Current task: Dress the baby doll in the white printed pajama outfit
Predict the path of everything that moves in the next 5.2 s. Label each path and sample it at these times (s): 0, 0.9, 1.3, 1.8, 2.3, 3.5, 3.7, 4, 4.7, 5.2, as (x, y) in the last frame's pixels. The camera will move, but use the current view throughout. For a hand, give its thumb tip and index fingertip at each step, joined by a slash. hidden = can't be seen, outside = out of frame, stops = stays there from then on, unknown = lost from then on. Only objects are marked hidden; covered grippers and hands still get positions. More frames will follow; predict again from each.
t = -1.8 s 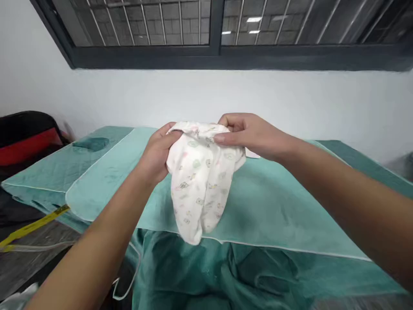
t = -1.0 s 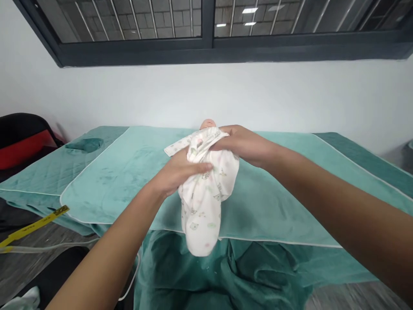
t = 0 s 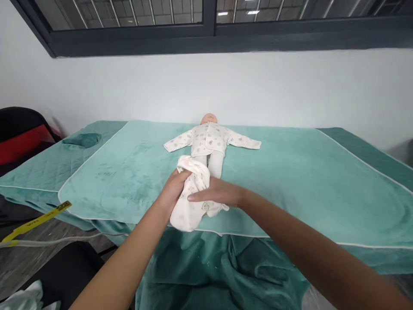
white printed pajama pants: (193, 193) (207, 213) (209, 201) (210, 182) (212, 178) (210, 175) (208, 175) (206, 178) (211, 181) (213, 178)
left hand: (199, 169)/(198, 165) (199, 200)/(208, 194) (217, 178)/(216, 179) (213, 161)/(215, 157) (217, 160)/(212, 158) (212, 158)/(212, 158) (212, 158)/(209, 157) (210, 152)/(205, 153) (209, 158)/(212, 161) (208, 161)/(209, 160)
right hand: (190, 196)/(187, 188) (217, 206)/(218, 208) (223, 180)/(218, 179) (230, 167)/(230, 167) (235, 160)/(232, 159) (217, 150)/(221, 150) (219, 148)/(221, 150) (211, 168)/(208, 163) (207, 169)/(202, 166) (208, 168)/(202, 164)

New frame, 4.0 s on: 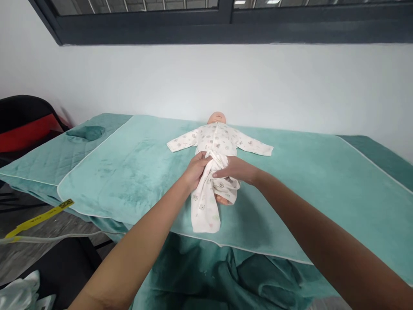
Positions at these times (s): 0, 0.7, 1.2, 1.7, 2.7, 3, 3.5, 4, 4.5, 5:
white printed pajama pants: (210, 187) (216, 190) (218, 186) (217, 192) (213, 199) (213, 197) (211, 194) (209, 191) (210, 189) (212, 186)
left hand: (216, 157)/(210, 158) (214, 165)/(217, 168) (213, 169)/(214, 166) (214, 182)/(213, 176) (203, 203)/(202, 197) (200, 199)/(199, 195) (195, 187)/(195, 184) (194, 180)/(194, 176) (195, 182)/(194, 177) (191, 173)/(196, 167)
right hand: (216, 177)/(212, 169) (212, 178)/(206, 172) (213, 177)/(206, 170) (209, 179)/(208, 179) unknown

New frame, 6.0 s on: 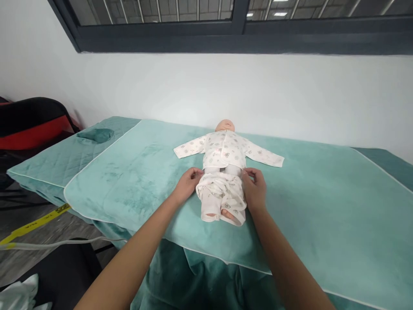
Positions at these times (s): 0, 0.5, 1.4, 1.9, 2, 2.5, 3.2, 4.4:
white printed pajama top: (225, 150) (226, 147) (245, 156) (247, 151) (248, 151) (258, 148) stops
left hand: (206, 175)/(204, 175) (217, 165)/(218, 161) (188, 159)/(185, 155) (204, 155)/(208, 149) (200, 153)/(202, 146) (204, 162)/(205, 163) (205, 188)/(204, 188) (203, 182)/(199, 184)

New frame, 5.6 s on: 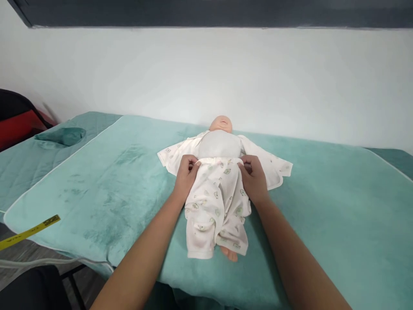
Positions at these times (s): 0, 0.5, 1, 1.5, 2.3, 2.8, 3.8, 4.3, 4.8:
white printed pajama pants: (217, 202) (217, 194) (218, 198) (218, 194) (220, 195) (222, 197) (223, 199) (226, 197) (226, 196)
left hand: (198, 163)/(196, 164) (200, 147)/(198, 150) (204, 145)/(202, 149) (202, 134)/(202, 138) (199, 166)/(202, 163) (201, 164)/(205, 158) (203, 161)/(205, 158) (202, 156)/(202, 152) (202, 154)/(207, 150)
right hand: (239, 163)/(240, 164) (237, 150)/(237, 152) (233, 146)/(235, 149) (235, 137)/(238, 143) (241, 162)/(239, 163) (240, 165)/(236, 156) (239, 164)/(239, 156) (237, 156)/(239, 153) (240, 154)/(238, 149)

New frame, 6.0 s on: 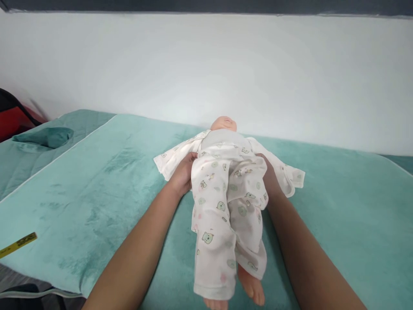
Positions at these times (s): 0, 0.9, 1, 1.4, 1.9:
white printed pajama pants: (228, 214) (221, 215) (221, 215) (221, 208) (223, 206)
left hand: (204, 162)/(200, 161) (211, 160)/(204, 160) (212, 159)/(204, 160) (207, 144)/(204, 148) (206, 142)/(205, 142)

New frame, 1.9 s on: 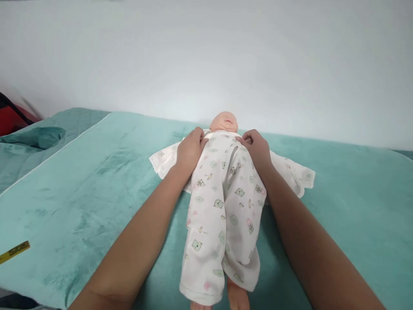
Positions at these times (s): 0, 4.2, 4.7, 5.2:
right hand: (238, 139)/(243, 142) (239, 169)/(241, 171) (243, 166)/(247, 170) (245, 164)/(241, 162)

